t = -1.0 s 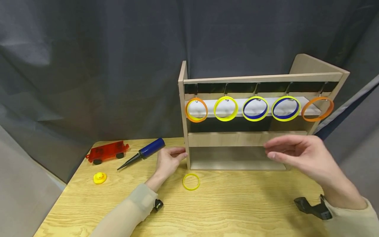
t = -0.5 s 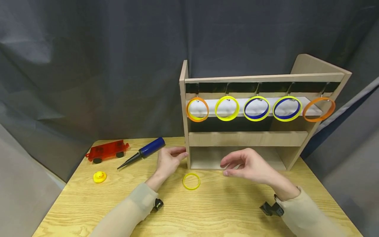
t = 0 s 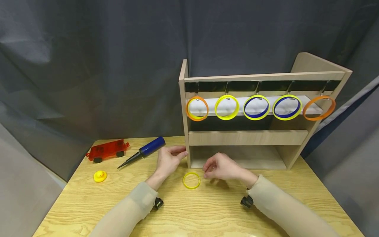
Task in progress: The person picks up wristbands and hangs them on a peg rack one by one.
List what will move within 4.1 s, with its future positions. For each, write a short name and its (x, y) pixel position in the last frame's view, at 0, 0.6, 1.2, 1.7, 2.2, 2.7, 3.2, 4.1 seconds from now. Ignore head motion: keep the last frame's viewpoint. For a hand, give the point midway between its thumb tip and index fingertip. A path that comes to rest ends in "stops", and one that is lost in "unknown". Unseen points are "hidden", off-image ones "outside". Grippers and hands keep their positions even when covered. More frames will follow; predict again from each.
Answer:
yellow wristband: (191, 180) (192, 180) (192, 184) (194, 186) (199, 185) (214, 178) (244, 156) (333, 106)
right hand: (209, 173) (203, 175) (203, 176) (203, 178) (208, 175) (222, 168) (254, 147) (352, 98)

